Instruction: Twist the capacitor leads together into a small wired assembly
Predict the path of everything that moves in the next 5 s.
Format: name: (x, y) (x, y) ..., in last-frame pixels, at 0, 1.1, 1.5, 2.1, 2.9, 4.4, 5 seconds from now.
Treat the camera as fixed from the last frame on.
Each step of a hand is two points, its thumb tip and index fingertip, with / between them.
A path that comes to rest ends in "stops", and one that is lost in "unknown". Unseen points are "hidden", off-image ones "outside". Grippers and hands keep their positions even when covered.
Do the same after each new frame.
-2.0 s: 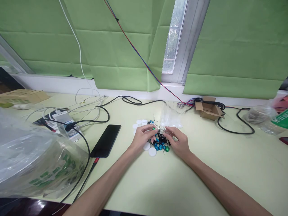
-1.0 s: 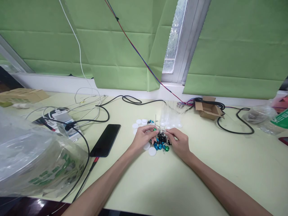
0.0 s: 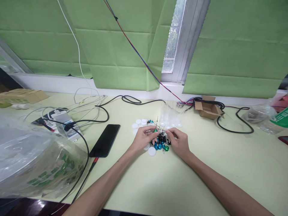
left hand: (161, 133)/(160, 132) (159, 128)/(160, 132) stops
right hand: (168, 131)/(167, 135) (167, 131)/(166, 138) (165, 134)/(165, 141) (166, 134)/(164, 140) (165, 133)/(166, 141) (166, 137)/(163, 140) (165, 133)/(161, 139)

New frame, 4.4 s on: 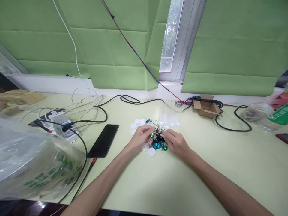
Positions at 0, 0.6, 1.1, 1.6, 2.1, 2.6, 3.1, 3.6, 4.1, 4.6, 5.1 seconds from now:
right hand: (164, 136)/(162, 140) (163, 132)/(159, 138) (166, 135)/(159, 134) (166, 136)/(159, 134) (165, 137)/(160, 135) (164, 139)/(157, 138) (161, 140)/(156, 139) (161, 142)/(160, 143) (163, 140)/(160, 144) (165, 139)/(161, 145) (165, 140)/(161, 142)

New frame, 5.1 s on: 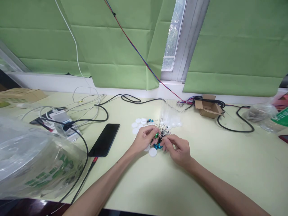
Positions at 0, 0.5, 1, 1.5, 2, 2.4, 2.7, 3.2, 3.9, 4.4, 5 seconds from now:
right hand: (166, 141)/(163, 142) (167, 140)/(164, 138) (166, 139)/(163, 137) (166, 139)/(162, 137) (165, 140)/(163, 137) (165, 140)/(164, 137) (165, 139)/(164, 139) (166, 139)/(165, 141) (166, 138)/(167, 145) (167, 137)/(170, 147) (165, 133)/(167, 145)

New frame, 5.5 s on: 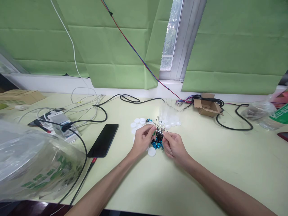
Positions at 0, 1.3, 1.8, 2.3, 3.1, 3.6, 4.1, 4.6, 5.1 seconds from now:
left hand: (156, 127)/(157, 132) (156, 125)/(159, 126) (157, 127)/(158, 132) stops
right hand: (163, 130)/(164, 142) (163, 129)/(161, 138) (161, 132)/(162, 143) (162, 134)/(160, 139) (164, 136)/(159, 136) (162, 129)/(160, 136) (161, 132)/(160, 138) (164, 133)/(160, 134) (166, 134)/(160, 133)

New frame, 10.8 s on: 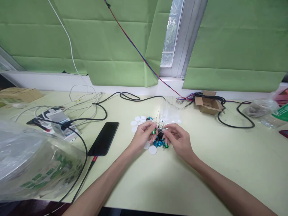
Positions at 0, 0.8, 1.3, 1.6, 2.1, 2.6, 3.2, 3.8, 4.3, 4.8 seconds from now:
right hand: (165, 131)/(164, 129) (163, 133)/(163, 130) (166, 130)/(165, 135) (167, 129)/(165, 134) (166, 131)/(164, 127) (166, 132)/(164, 130) (165, 132)/(166, 137) (165, 133)/(162, 132) (164, 134)/(160, 131) (163, 134)/(163, 133)

